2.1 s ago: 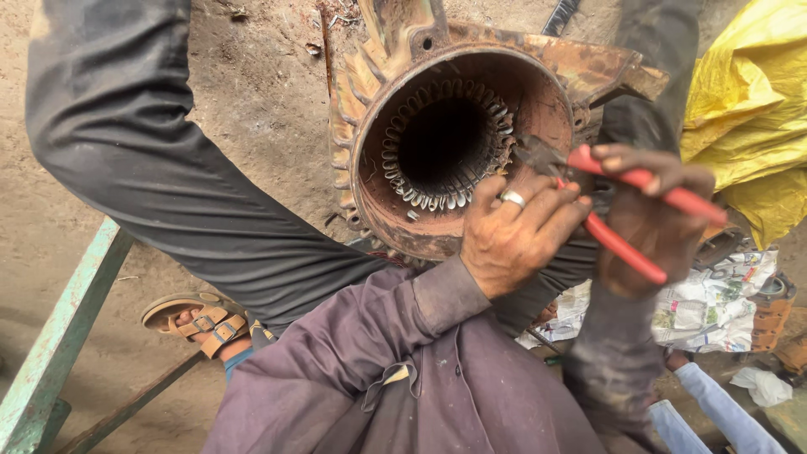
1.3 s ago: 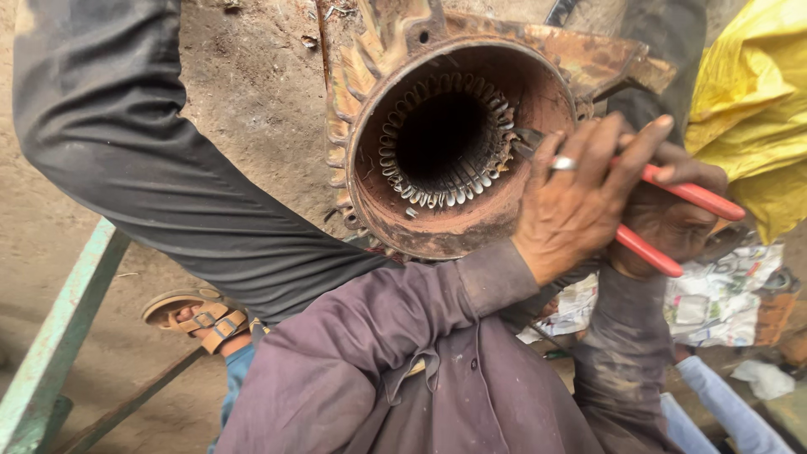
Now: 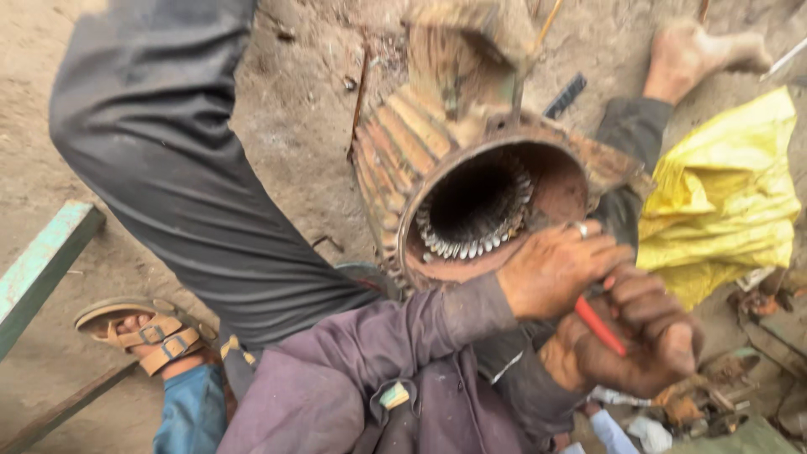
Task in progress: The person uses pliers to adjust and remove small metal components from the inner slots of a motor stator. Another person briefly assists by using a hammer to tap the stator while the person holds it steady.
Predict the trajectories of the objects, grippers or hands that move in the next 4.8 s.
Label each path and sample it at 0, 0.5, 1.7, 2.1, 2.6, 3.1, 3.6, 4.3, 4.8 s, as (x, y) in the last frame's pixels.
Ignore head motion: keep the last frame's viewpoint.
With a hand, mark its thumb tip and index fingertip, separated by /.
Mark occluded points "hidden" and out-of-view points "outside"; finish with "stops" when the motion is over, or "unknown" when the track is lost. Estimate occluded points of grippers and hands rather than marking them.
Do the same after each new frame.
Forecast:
red-handled pliers: (590, 311) outside (636, 281) (631, 273) (615, 277) (700, 444) (616, 283) (596, 289) (607, 305)
left hand: (603, 278)/(622, 259) outside (685, 307)/(674, 236) (677, 300)/(673, 241) (624, 260)/(628, 219) (695, 453)/(774, 431) (447, 219)/(453, 196) (585, 286)/(630, 256) (607, 296)/(648, 279)
right hand: (680, 325)/(643, 329) outside (713, 353)/(723, 298) (729, 349)/(720, 296) (691, 350)/(653, 304) outside/(777, 441) (673, 301)/(698, 291) (609, 312)/(663, 306) (627, 314)/(652, 311)

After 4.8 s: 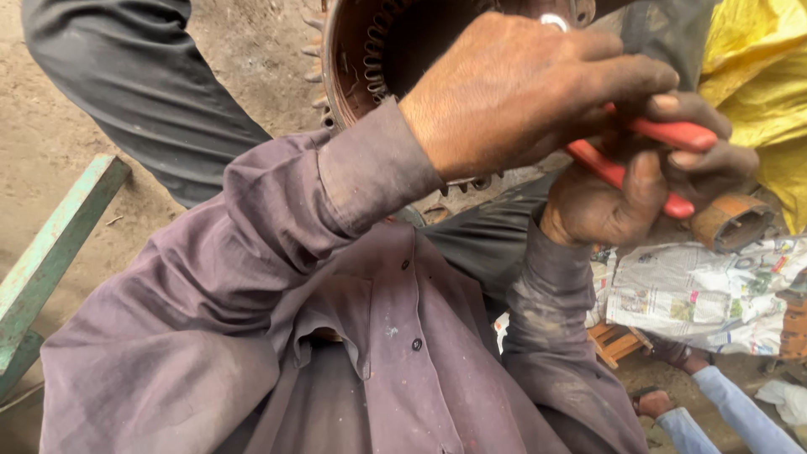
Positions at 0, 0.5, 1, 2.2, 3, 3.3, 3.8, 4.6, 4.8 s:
red-handled pliers: (615, 141) (610, 123) (584, 155) (603, 158) (614, 190) (602, 162) (550, 163) (564, 147) (537, 94)
rusty finned motor stator: (429, 57) (429, 57) (429, 57) (429, 57) (445, 46) (447, 56) (449, 47) stops
left hand: (612, 126)/(664, 75) (588, 108)/(651, 55) (474, 83)/(503, 40) (604, 135)/(615, 106) (401, 149)/(402, 138) (419, 175)/(400, 164) (351, 168)/(354, 132) (347, 63)/(361, 26) (366, 23)/outside
right hand: (647, 147)/(692, 140) (683, 147)/(678, 98) (622, 185)/(686, 134) (631, 161)/(657, 168) (606, 230)/(606, 199) (641, 188)/(634, 154) (605, 204)/(583, 152) (597, 203)/(574, 144) (583, 136)/(556, 85)

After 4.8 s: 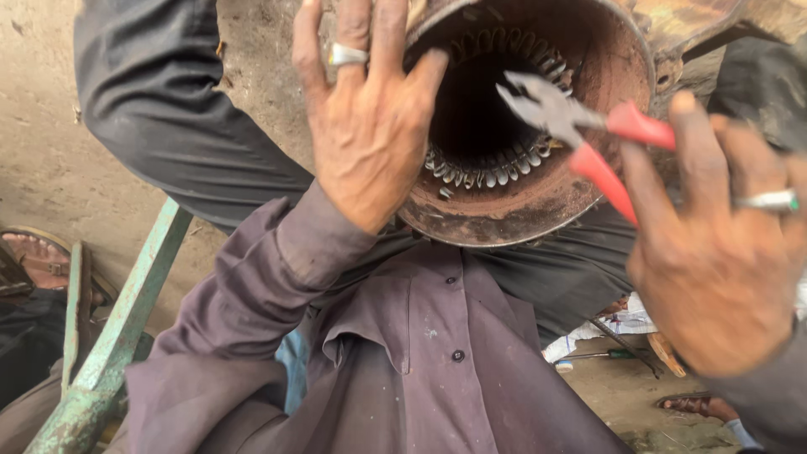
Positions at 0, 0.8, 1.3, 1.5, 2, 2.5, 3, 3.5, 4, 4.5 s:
red-handled pliers: (612, 144) (604, 54) (591, 50) (724, 76) (686, 270) (672, 268) (599, 193) (611, 145) (575, 75) (586, 43)
left hand: (413, 79)/(430, 54) (360, 181)/(344, 176) (342, 190)/(325, 183) (326, 197)/(310, 185) (470, 274)/(472, 219) (304, 117)/(281, 94) (335, 157)/(316, 132) (339, 146)/(322, 122) (337, 153)/(323, 133) (331, 151)/(316, 132)
right hand: (667, 195)/(637, 138) (653, 101)/(627, 38) (603, 115)/(606, 48) (677, 101)/(706, 46) (686, 294)/(760, 250) (711, 326)/(663, 263) (649, 236)/(610, 183) (619, 184)/(621, 145) (619, 99)/(585, 55) (631, 58)/(615, 18)

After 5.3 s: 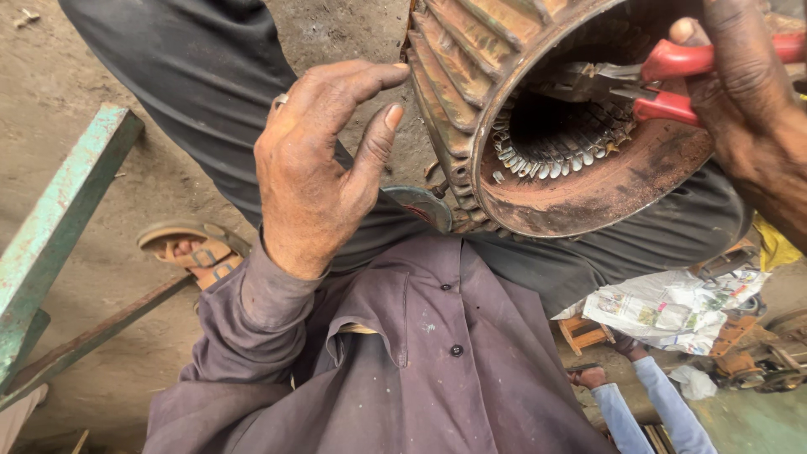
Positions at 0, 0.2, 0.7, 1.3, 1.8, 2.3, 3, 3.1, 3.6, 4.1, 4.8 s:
red-handled pliers: (662, 83) (660, 81) (665, 72) (691, 93) (676, 73) (661, 70) (785, 136) (777, 146) (574, 183) (552, 190) (594, 197)
left hand: (398, 109)/(390, 83) (386, 108)/(377, 80) (379, 107)/(373, 79) (384, 107)/(375, 80) (377, 112)/(371, 83) (375, 114)/(369, 83) (393, 116)/(383, 85) (436, 126)/(432, 86) (550, 242)/(588, 158) (530, 254)/(550, 169) (545, 250)/(570, 160)
right hand: (674, 86)/(654, 24) (702, 59)/outside (681, 83)/(676, 52) (732, 97)/(748, 84) (741, 59)/(728, 45) outside (795, 99)/(780, 69) (790, 148)/(785, 109) (549, 242)/(563, 185) (514, 255)/(562, 192) (580, 238)/(602, 193)

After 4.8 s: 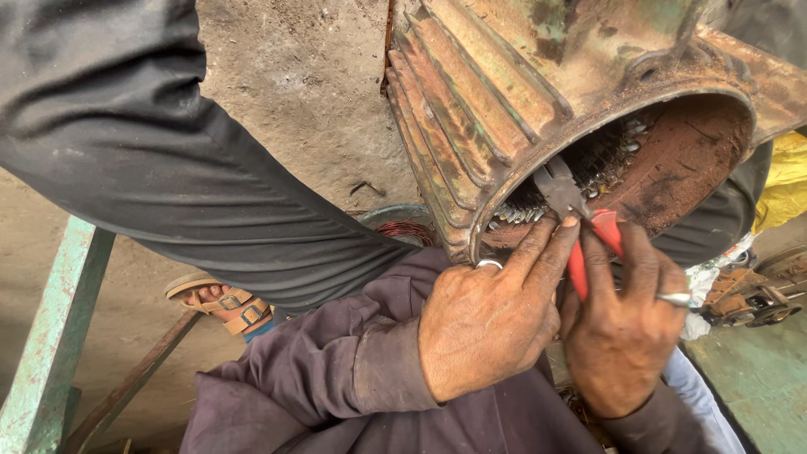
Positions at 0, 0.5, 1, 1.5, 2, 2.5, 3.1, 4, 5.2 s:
red-handled pliers: (589, 242) (615, 242) (588, 335) (660, 300) (665, 251) (615, 222) (596, 225) (594, 234) (588, 214)
rusty finned motor stator: (567, 126) (567, 126) (567, 126) (567, 126) (567, 126) (567, 126) (567, 126) (573, 149) (582, 151)
left hand: (545, 305)/(564, 221) (551, 330)/(581, 256) (591, 389)/(594, 350) (453, 251)/(452, 229) (461, 229)/(450, 201) (436, 226)/(423, 197) (430, 233)/(422, 202) (514, 270)/(470, 179) (497, 288)/(478, 269)
right hand: (578, 269)/(596, 231) (625, 276)/(638, 237) (578, 365)/(594, 333) (648, 331)/(652, 298) (667, 286)/(661, 246) (628, 256)/(616, 219) (620, 244)/(598, 211) (602, 259)/(592, 226) (629, 242)/(648, 190)

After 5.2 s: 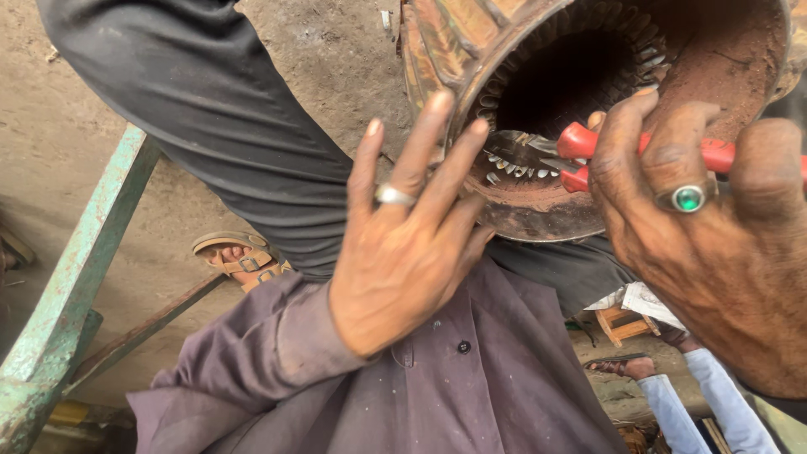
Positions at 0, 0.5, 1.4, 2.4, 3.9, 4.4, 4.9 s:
red-handled pliers: (593, 156) (588, 177) outside (609, 112) (608, 148) (625, 159) (740, 284)
rusty finned motor stator: (593, 91) (567, 101) (583, 102) (569, 100) (572, 102) (572, 103) (584, 116)
left hand: (487, 233)/(466, 209) (453, 245)/(449, 204) (459, 208)/(457, 164) (478, 231)/(477, 184) (480, 236)/(479, 191) (473, 233)/(475, 190) (488, 222)/(474, 153)
right hand: (640, 189)/(662, 123) (619, 192)/(669, 168) (741, 357)/(749, 312) (657, 130)/(618, 57) (678, 152)/(717, 154) (649, 218)/(692, 173) (733, 334)/(750, 297)

